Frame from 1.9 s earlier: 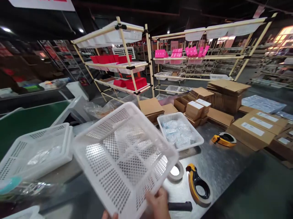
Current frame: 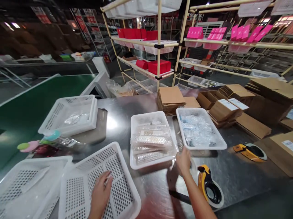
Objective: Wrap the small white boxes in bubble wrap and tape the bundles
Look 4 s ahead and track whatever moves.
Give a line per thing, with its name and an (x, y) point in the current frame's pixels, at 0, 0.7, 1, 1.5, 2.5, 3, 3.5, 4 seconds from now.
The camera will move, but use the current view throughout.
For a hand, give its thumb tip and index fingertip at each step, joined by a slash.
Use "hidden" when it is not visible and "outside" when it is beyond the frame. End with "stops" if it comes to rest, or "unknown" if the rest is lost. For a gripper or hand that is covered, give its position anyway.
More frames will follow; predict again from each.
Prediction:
empty white plastic basket: (98, 187) (113, 158) (113, 158) (113, 158) (113, 158) (113, 158) (118, 147) (152, 138)
white basket of bubble wrap bags: (152, 139) (152, 137) (155, 139) (202, 126) (205, 127) stops
left hand: (110, 176)/(110, 174) (133, 152)/(131, 153) (135, 153)/(135, 150) (182, 142)/(178, 140) (159, 147)/(159, 145) unknown
right hand: (179, 153)/(181, 148) (174, 145)/(176, 144) (176, 143)/(176, 144) (224, 136)/(223, 137) (234, 137)/(235, 139) (147, 186)/(146, 179) (161, 155)/(162, 147) (200, 204)/(197, 201)

